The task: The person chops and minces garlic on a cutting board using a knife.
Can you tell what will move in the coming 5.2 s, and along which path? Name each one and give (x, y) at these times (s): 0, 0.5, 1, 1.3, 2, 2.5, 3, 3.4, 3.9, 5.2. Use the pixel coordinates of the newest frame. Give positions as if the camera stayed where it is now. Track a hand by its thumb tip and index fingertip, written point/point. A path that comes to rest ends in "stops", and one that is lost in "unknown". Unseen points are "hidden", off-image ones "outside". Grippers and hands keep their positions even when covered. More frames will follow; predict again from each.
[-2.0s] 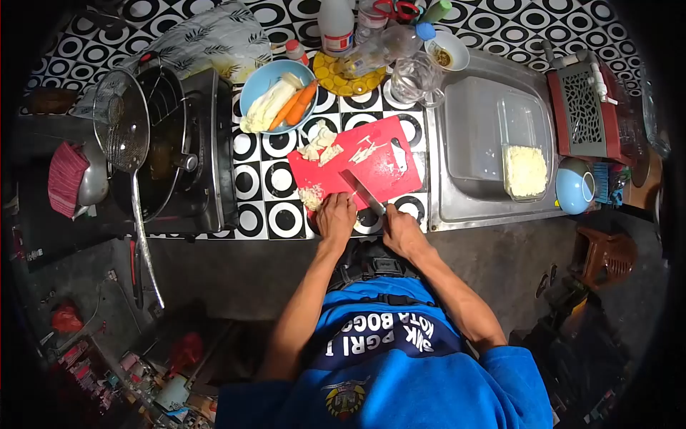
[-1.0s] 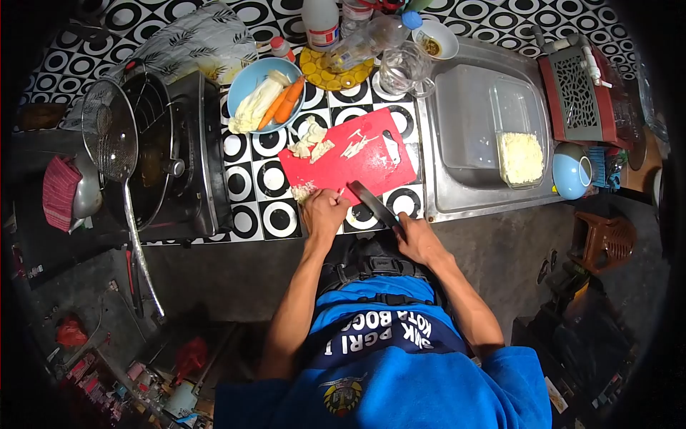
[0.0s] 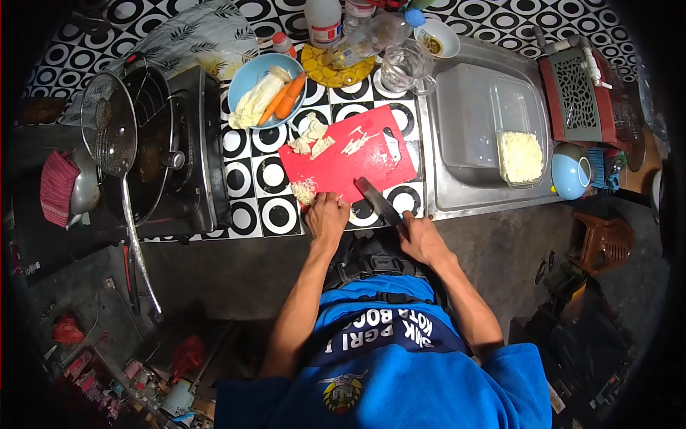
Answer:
kitchen knife: (384, 205) (376, 211) (389, 204) (390, 198) (336, 193) (327, 193) (328, 202) (334, 204) (374, 187) (370, 185)
left hand: (339, 201)/(333, 201) (337, 210)/(331, 204) (334, 215)/(332, 209) (328, 199)/(324, 187) (294, 212)/(291, 211) (303, 217)/(299, 216) (304, 200)/(302, 198) (303, 196)/(301, 194) (353, 189)/(351, 186) (312, 209)/(328, 201)
right hand: (403, 232)/(407, 221) (403, 233)/(404, 225) (409, 227)/(413, 221) (403, 220)/(407, 213) (360, 223)/(362, 210) (348, 223)/(351, 211) (351, 224)/(354, 213) (358, 225)/(361, 213) (394, 220)/(400, 204) (385, 219)/(391, 205)

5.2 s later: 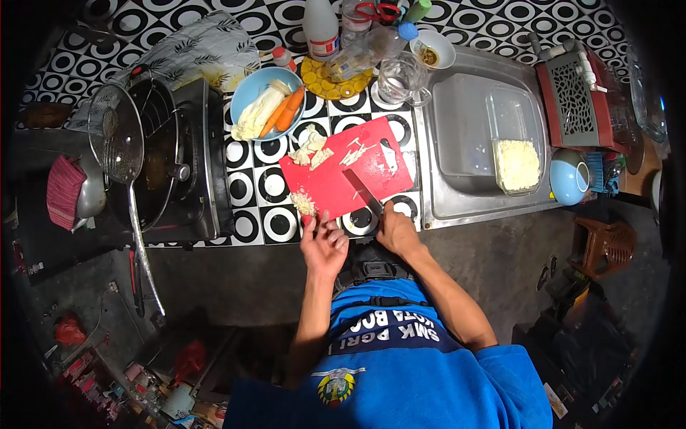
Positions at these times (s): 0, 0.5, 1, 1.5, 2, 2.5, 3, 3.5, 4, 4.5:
kitchen knife: (368, 195) (367, 195) (367, 191) (360, 189) (354, 185) (349, 181) (350, 182) (351, 187) (354, 188) (347, 183)
left hand: (311, 218)/(326, 211) (308, 168)/(321, 161) (354, 200)/(351, 194) (354, 199)/(351, 195) (353, 199)/(350, 197) (352, 200)/(350, 197) (353, 197)/(350, 195) (351, 198)/(349, 197) (350, 200)/(349, 197) (354, 206)/(352, 210)
right hand: (382, 228)/(388, 215) (383, 229)/(390, 213) (383, 230)/(390, 211) (375, 225)/(380, 203) (371, 225)/(378, 203) (369, 222)/(375, 198) (373, 221)/(377, 194) (372, 224)/(375, 203) (372, 227)/(377, 202) (358, 214)/(370, 199)

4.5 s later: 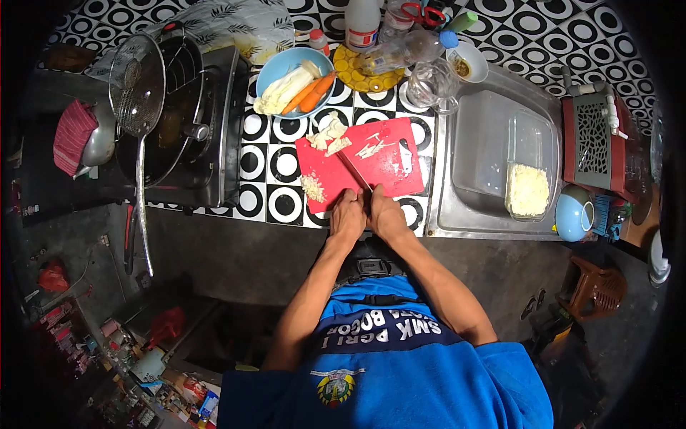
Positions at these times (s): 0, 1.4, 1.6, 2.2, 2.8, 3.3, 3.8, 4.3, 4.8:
kitchen knife: (360, 176) (331, 178) (335, 189) (394, 183) (418, 177) (375, 187) (368, 191) (360, 183) (359, 184)
thin garlic sliver: hidden hidden hidden hidden (365, 139) (358, 195) stops
left hand: (363, 200)/(360, 203) (326, 225)/(328, 193) (324, 222)/(322, 189) (363, 171)/(360, 156) (369, 140)/(362, 134) (355, 199)/(352, 196) stops
right hand: (366, 209)/(380, 196) (343, 216)/(351, 199) (347, 219)/(353, 205) (405, 213)/(412, 203) (429, 207)/(434, 200) (395, 223)/(398, 199) (380, 233)/(389, 210) (376, 224)/(383, 202) (374, 224)/(381, 204)

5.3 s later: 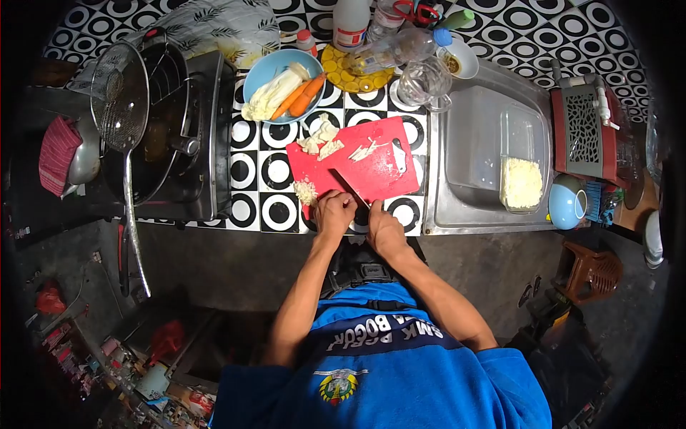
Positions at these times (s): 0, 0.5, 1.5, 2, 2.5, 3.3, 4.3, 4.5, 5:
kitchen knife: (356, 193) (354, 191) (351, 189) (350, 190) (344, 184) (344, 185) (343, 184) (341, 183) (371, 179)
left hand: (351, 200)/(349, 197) (348, 200)/(349, 198) (346, 202)/(345, 202) (346, 202)/(344, 198) (353, 206)/(349, 198) (355, 213)/(353, 200) (345, 199)/(345, 198) (345, 200)/(344, 197) (320, 211)/(317, 198)
right hand: (372, 230)/(378, 211) (369, 229)/(376, 208) (365, 233)/(374, 212) (362, 231)/(370, 209) (369, 217)/(372, 192) (371, 218)/(375, 196) (367, 223)/(372, 198) (366, 223)/(370, 199) (399, 214)/(397, 190)

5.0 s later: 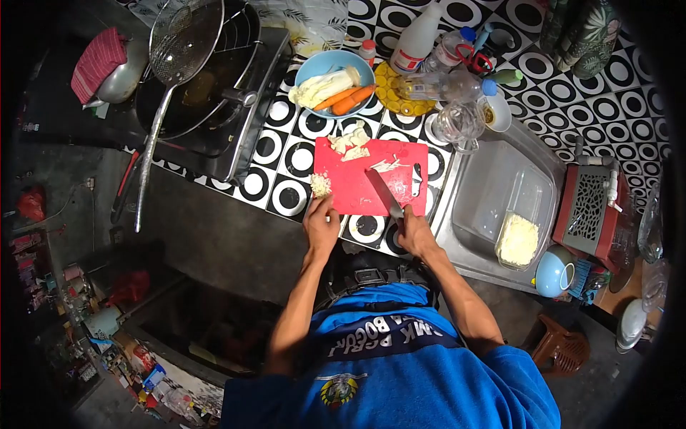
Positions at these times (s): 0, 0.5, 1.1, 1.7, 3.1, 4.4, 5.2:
kitchen knife: (386, 194) (335, 179) (346, 190) (340, 189) (428, 191) (380, 196) (367, 186)
left hand: (331, 207)/(332, 195) (339, 235)/(341, 215) (335, 221)/(331, 185) (328, 229)/(334, 196) (389, 174)/(386, 158) (363, 202)/(363, 198) (364, 200)/(364, 195)
right hand: (401, 234)/(406, 211) (343, 213)/(354, 198) (360, 217)/(366, 203) (349, 215)/(353, 207) (432, 217)/(438, 212) (397, 232)/(403, 204) (387, 222)/(391, 198)

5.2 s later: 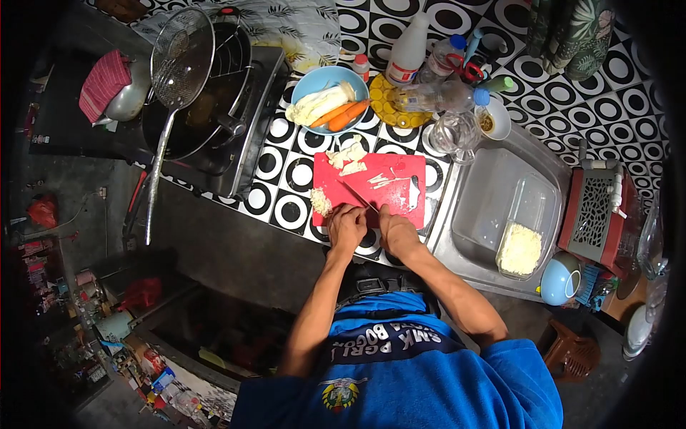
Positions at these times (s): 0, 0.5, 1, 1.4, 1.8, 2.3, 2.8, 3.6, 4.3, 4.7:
right hand: (384, 235)/(387, 211) (384, 235)/(386, 215) (382, 233)/(385, 220) (380, 235)/(383, 217) (380, 240)/(384, 218) (377, 241)/(381, 220) (374, 235)/(379, 219) (369, 237)/(378, 215) (370, 242)/(380, 221) (373, 244)/(381, 225)

